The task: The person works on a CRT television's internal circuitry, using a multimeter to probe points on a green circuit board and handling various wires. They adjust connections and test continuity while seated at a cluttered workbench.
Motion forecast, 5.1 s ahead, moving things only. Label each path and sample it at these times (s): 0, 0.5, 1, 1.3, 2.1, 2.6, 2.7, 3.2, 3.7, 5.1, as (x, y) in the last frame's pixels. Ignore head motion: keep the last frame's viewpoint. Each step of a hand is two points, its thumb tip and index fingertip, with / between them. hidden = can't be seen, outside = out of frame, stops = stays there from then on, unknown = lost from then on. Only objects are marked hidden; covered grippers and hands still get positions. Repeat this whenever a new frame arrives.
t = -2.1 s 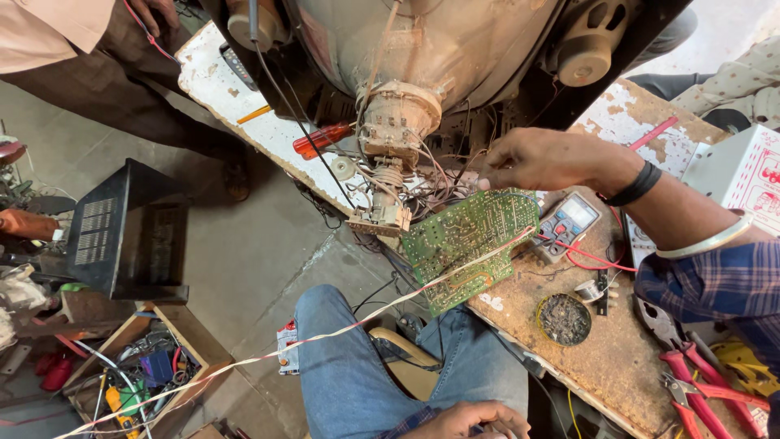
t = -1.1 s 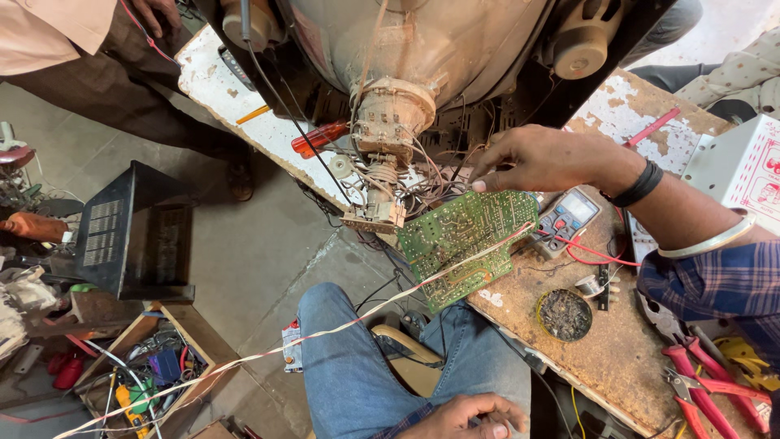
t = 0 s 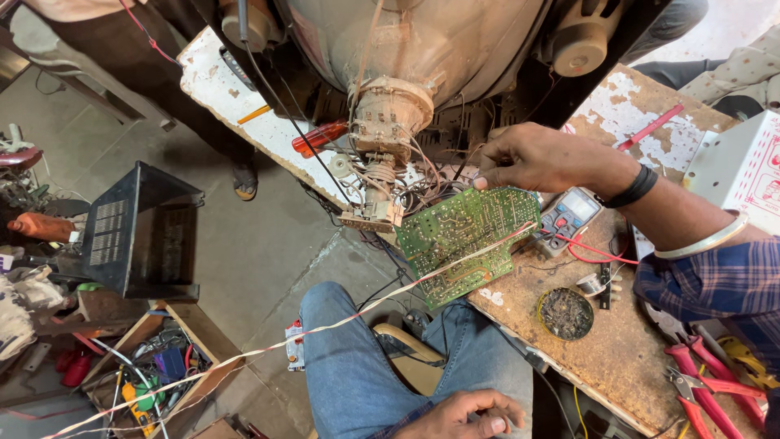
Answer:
black RCA socket block: hidden hidden hidden hidden (562, 153) (593, 173) stops
red cable with RCA plugs: hidden hidden hidden hidden (581, 156) (621, 168) (627, 168) (624, 173) (629, 168) (629, 166)
left hand: (501, 426)/(513, 423) (501, 427)/(514, 425) (501, 425)/(513, 424) (502, 425)/(513, 423) (578, 320)/(584, 309) (603, 178)/(613, 179) stops
right hand: (477, 187)/(492, 182) (479, 187)/(472, 177) (480, 183)/(478, 174) (480, 183)/(475, 173) (570, 142)/(583, 148) (620, 178)/(622, 169) (628, 179)/(627, 176) (632, 178)/(628, 180) (651, 168)/(647, 167) (625, 164)/(624, 170)

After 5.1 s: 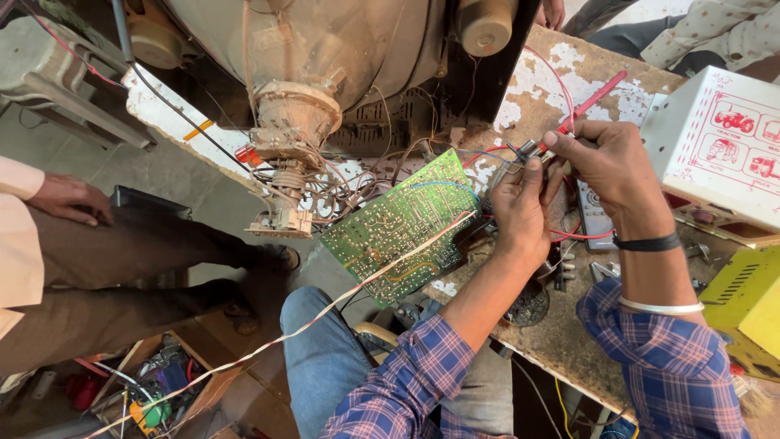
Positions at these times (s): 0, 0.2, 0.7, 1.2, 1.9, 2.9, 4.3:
right hand: (547, 138)/(552, 144) (549, 137)/(552, 143) (560, 132)/(561, 134) (566, 130)/(566, 134) (553, 135)/(554, 137) (557, 136)/(556, 143) (570, 125)/(559, 149)

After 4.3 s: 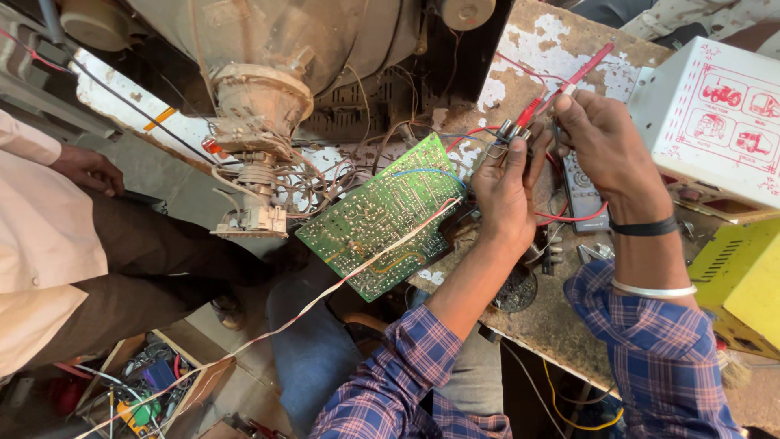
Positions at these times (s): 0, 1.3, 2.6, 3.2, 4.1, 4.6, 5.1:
green circuit board: (381, 217) (381, 217) (387, 227) (388, 224) (402, 207) (386, 198) (364, 208)
left hand: (520, 142)/(527, 129) (523, 141)/(528, 138) (443, 375)/(457, 356) (426, 369)/(439, 356) (422, 375)/(435, 360) (442, 245)/(435, 212) (407, 139)/(389, 120)
right hand: (558, 96)/(547, 123) (530, 126)/(537, 136) (371, 175)/(366, 168) (373, 172)/(370, 162) (382, 152)/(409, 153) (390, 136)/(387, 135) (413, 139)/(417, 121)

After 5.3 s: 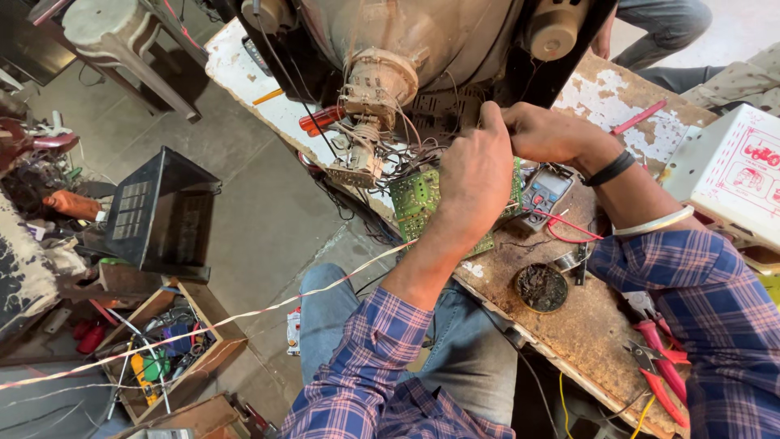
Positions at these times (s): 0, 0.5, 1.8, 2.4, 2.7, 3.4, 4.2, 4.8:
green circuit board: (427, 205) (427, 204) (459, 208) (449, 206) stops
left hand: (496, 145)/(486, 122) (493, 145)/(483, 118) (480, 141)/(486, 137) (473, 158)/(478, 156) (469, 153)/(486, 161) (463, 158)/(464, 150) (478, 162)/(474, 155) (474, 162)/(476, 154)
right hand: (494, 149)/(494, 144) (501, 143)/(496, 138) (527, 154)/(511, 160) (556, 185)/(540, 173) (533, 181)/(517, 177) (524, 186)/(516, 189) (524, 185)/(516, 188) (557, 182)/(549, 170)

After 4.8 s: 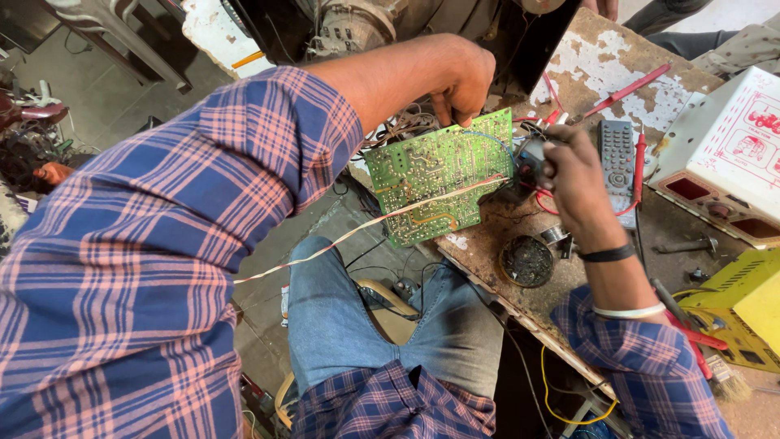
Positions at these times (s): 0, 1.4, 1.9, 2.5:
left hand: (463, 124)/(467, 117) (454, 116)/(460, 109) (449, 120)/(445, 115) (449, 116)/(470, 121)
right hand: (548, 147)/(541, 135) (509, 150)/(501, 156) stops

